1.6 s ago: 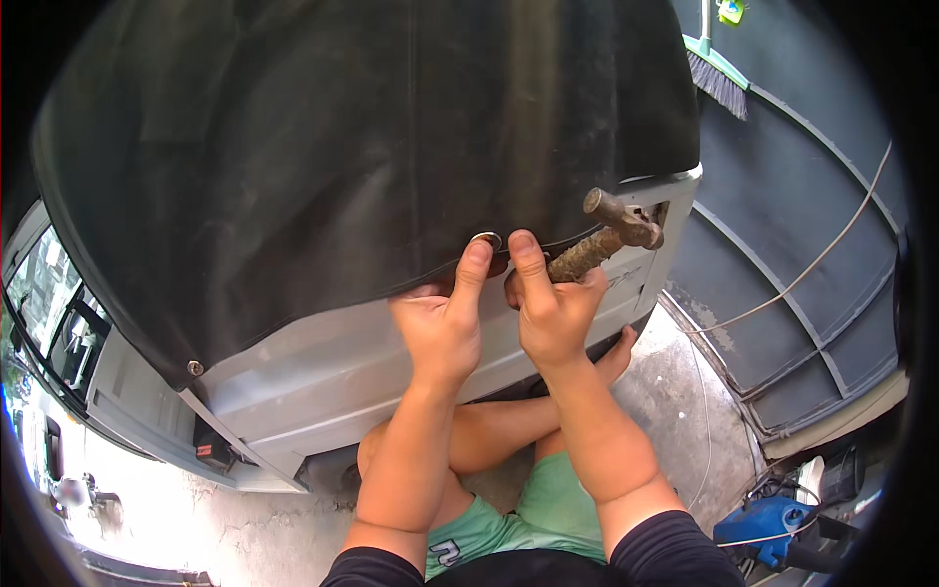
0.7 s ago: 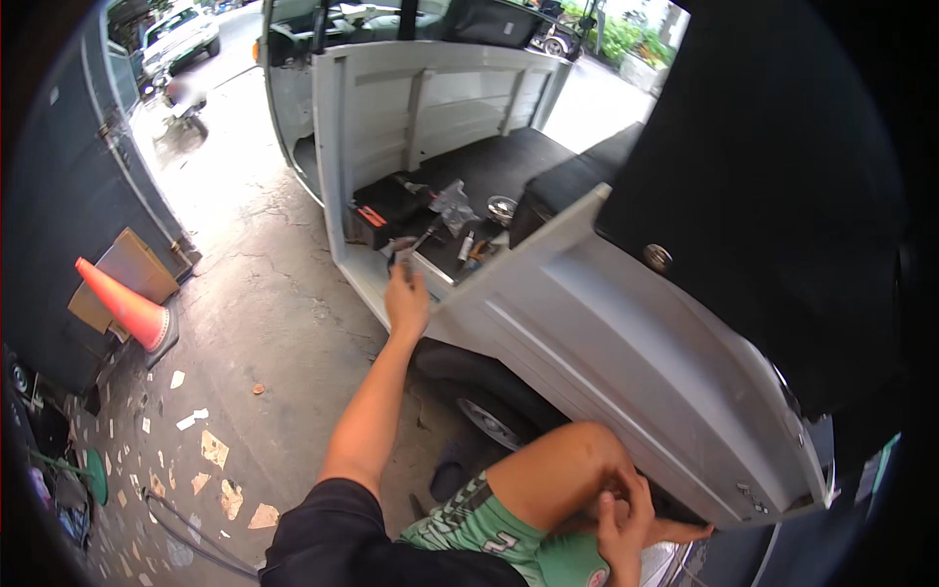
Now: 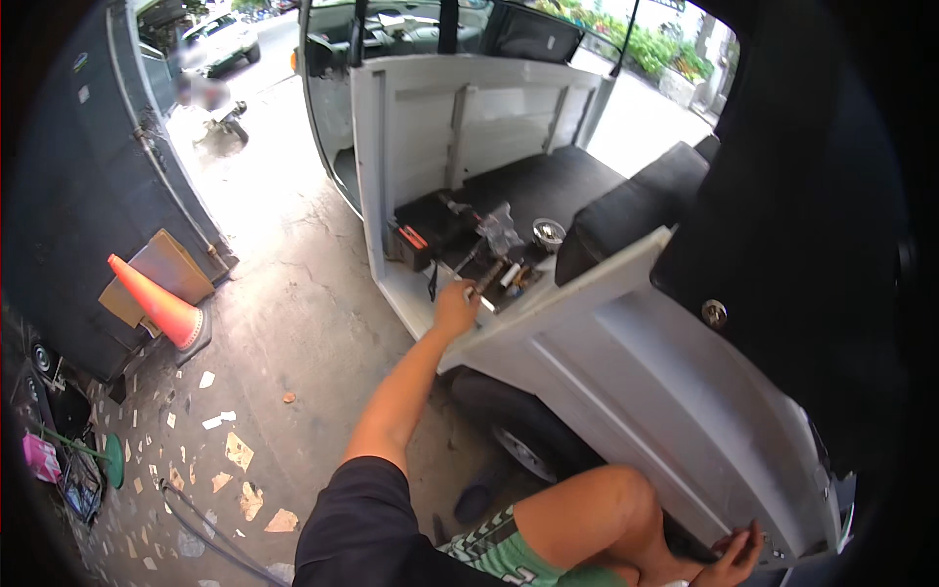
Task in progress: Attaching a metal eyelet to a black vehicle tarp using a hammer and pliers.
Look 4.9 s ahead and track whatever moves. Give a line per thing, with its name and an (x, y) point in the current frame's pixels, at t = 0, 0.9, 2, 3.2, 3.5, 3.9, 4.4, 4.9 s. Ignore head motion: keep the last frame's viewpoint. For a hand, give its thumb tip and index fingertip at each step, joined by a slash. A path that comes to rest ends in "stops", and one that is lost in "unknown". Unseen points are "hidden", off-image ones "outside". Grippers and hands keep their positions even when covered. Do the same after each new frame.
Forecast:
ball-peen hammer: (486, 279) hidden hidden hidden hidden (516, 319) hidden hidden
yellow-handled needle-nose pliers: (521, 277) (520, 272) (772, 581) (823, 532) (822, 547) (656, 532) (468, 255) hidden
black vehicle tarp: (800, 242) (800, 242) (875, 255) (797, 345) (803, 315) (808, 264) (808, 264) (814, 239)
left hand: (478, 291)/(472, 277) (519, 283)/(512, 281) (837, 419)/(816, 433) (823, 470)/(802, 469) (827, 478)/(783, 508) (638, 518)/(649, 482) (474, 268)/(462, 265) (515, 302)/(508, 283)
right hand: (742, 526)/(751, 515) (703, 529)/(712, 520) (768, 535)/(765, 519) (818, 487)/(812, 498) (829, 507)/(817, 508) (683, 559)/(717, 513) (841, 512)/(836, 484) (823, 466)/(852, 454)

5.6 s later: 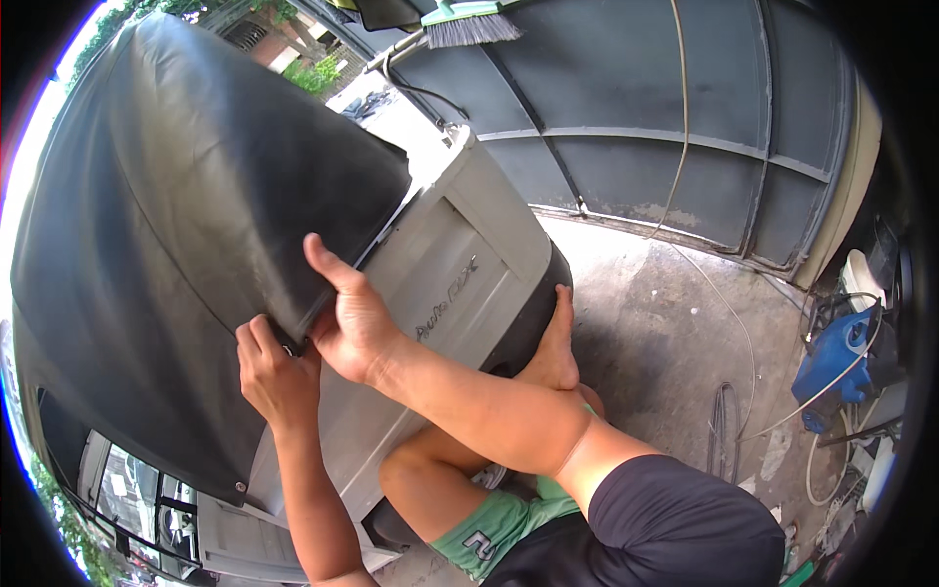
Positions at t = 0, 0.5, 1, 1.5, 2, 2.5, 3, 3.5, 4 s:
black vehicle tarp: (191, 235) (203, 301) (254, 301) (263, 310) (291, 367) (314, 411) (325, 338) (249, 348) (180, 394)
left hand: (290, 323)/(265, 323) (298, 362)/(292, 362) (228, 436)/(238, 395) (254, 403)/(281, 396) (280, 356)/(320, 360) (281, 348)/(311, 350) (313, 346)/(329, 348) (314, 409)/(298, 424) (285, 378)/(275, 376)
right hand: (309, 235)/(289, 251) (244, 357)/(288, 335) (275, 352)/(279, 356) (262, 373)/(287, 393) (298, 331)/(295, 324) (329, 346)/(327, 343) (315, 325)/(317, 312) (281, 372)/(287, 348) (323, 363)/(346, 349)

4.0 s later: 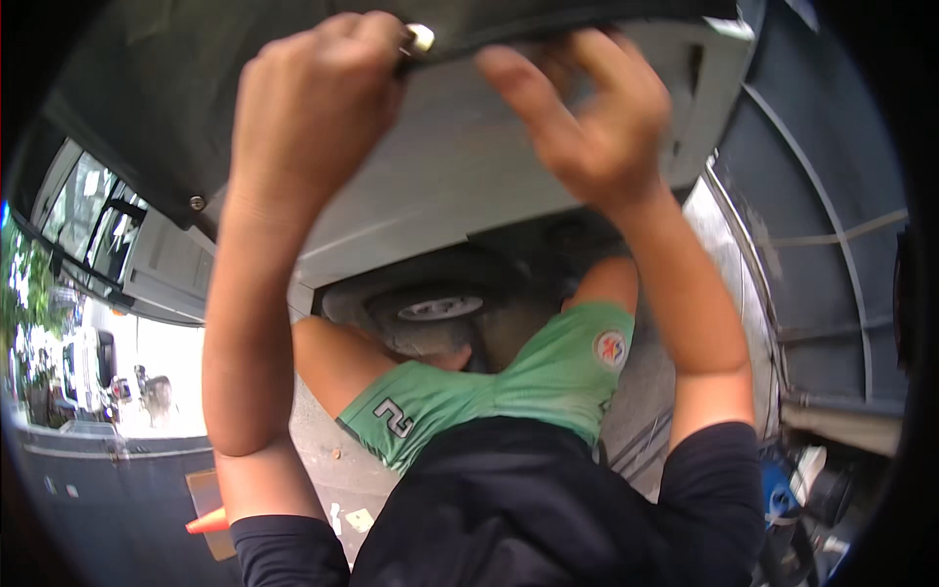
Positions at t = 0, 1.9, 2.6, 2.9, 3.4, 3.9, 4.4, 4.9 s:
black vehicle tarp: (205, 59) (348, 40) (367, 11) outside (384, 13) (383, 60) (410, 80) (438, 19)
left hand: (396, 68)/(389, 55) (564, 404)/(557, 413) (647, 374)/(630, 383) (513, 174)/(510, 178) (412, 59)/(450, 106) (407, 22)/(451, 51) (435, 59)/(461, 81) (425, 78)/(471, 122)
right hand: (503, 78)/(547, 88) (660, 35)/outside (561, 59)/(574, 17) (526, 26)/(522, 8) (512, 35)/(490, 19) (499, 65)/(498, 29) (512, 75)/(514, 53) (515, 75)/(540, 46)

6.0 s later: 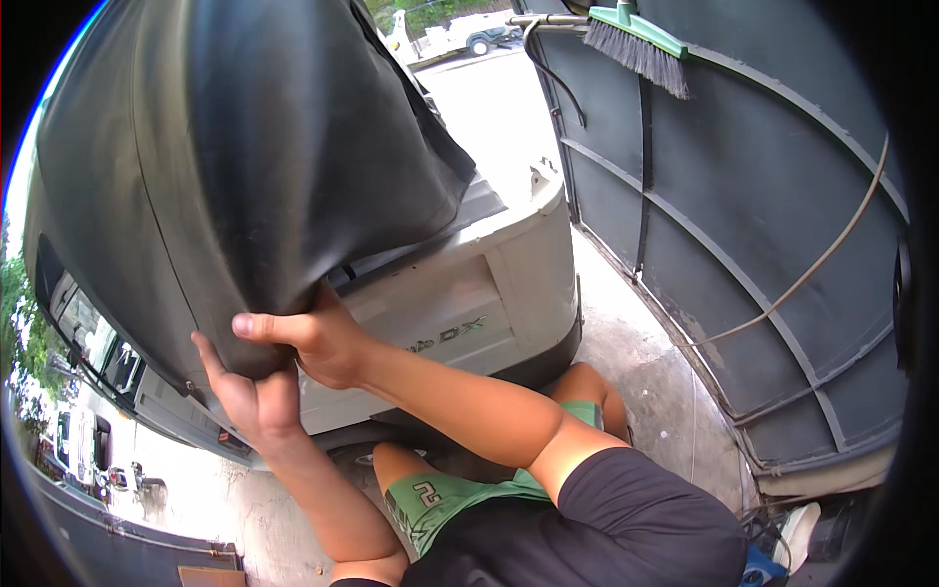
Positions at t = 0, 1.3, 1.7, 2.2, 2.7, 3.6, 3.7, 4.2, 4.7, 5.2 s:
yellow-handled needle-nose pliers: hidden hidden hidden hidden hidden hidden hidden (221, 432) (261, 410) (217, 452)
black vehicle tarp: (235, 169) (312, 297) (298, 302) (304, 299) (306, 298) (283, 308) (284, 308) (306, 218) (288, 185) (297, 249)
left hand: (196, 335)/(225, 304) (275, 325)/(304, 338) (285, 325)/(303, 331) (298, 310)/(299, 313) (300, 308)/(308, 323) (333, 316)/(324, 323) (334, 314)/(325, 323) (247, 434)/(254, 439) (279, 409)/(273, 413) (215, 461)/(218, 444)
right hand: (242, 323)/(236, 270) (304, 311)/(311, 305) (319, 312)/(328, 295) (320, 306)/(330, 293) (320, 299)/(331, 284) (353, 309)/(367, 308) (354, 308)/(369, 307) (463, 242)/(483, 222) (444, 251)/(478, 209) (454, 267)/(433, 253)

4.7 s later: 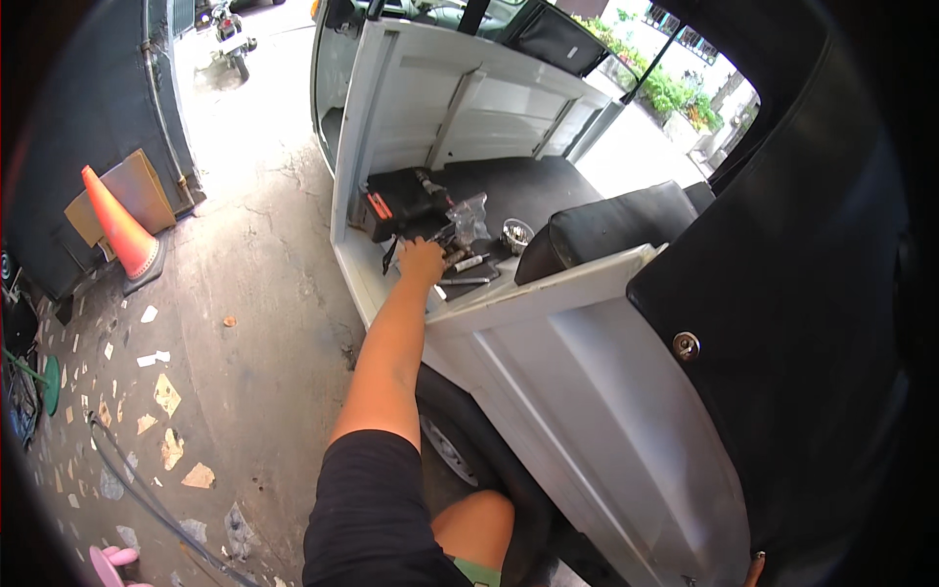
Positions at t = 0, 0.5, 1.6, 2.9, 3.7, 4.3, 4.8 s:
yellow-handled needle-nose pliers: (440, 239) (388, 266) (756, 574) outside outside outside outside
black vehicle tarp: (800, 308) (759, 363) (799, 490) (792, 504) (787, 454) (770, 451) (757, 442)
left hand: (446, 260)/(433, 249) (358, 258)/(390, 237) (707, 570)/(716, 569) (694, 576)/(690, 575) (756, 518)/(734, 505) (740, 530)/(733, 515) (742, 529)/(736, 519)
right hand: (755, 555)/(769, 545) (732, 541)/(747, 529) (736, 521)/(735, 508) (735, 545)/(730, 547) (746, 557)/(743, 557) (739, 573)/(736, 566) unknown

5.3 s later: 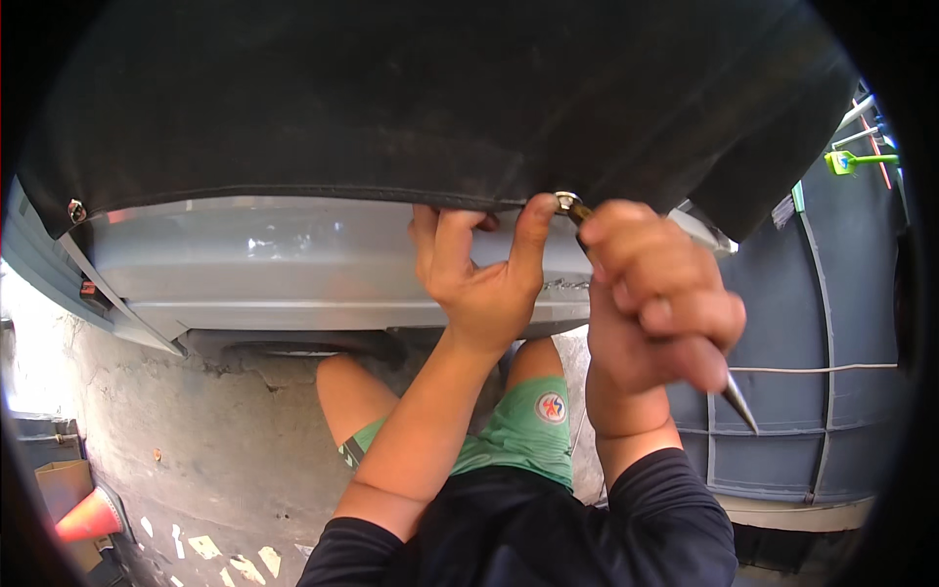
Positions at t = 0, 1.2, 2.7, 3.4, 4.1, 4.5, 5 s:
ball-peen hammer: hidden hidden (162, 246) (128, 395) (621, 315) (607, 228) (663, 275)
yellow-handled needle-nose pliers: (656, 301) (570, 311) (143, 256) (133, 439) (435, 217) (455, 225) (468, 234)
black vehicle tarp: (425, 95) (441, 98) outside outside (429, 41) (419, 60) (427, 65)
left hand: (548, 198)/(509, 208) (526, 188)/(504, 200) (164, 258)/(159, 262) (145, 432)/(126, 387) (523, 188)/(485, 196) (536, 183)/(486, 201) (552, 201)/(495, 204)
right hand: (704, 386)/(645, 300) (583, 264)/(553, 263) (434, 425)/(430, 407) (305, 442)/(290, 410) (590, 318)/(626, 284) (590, 253)/(616, 209) (639, 295)/(648, 252)

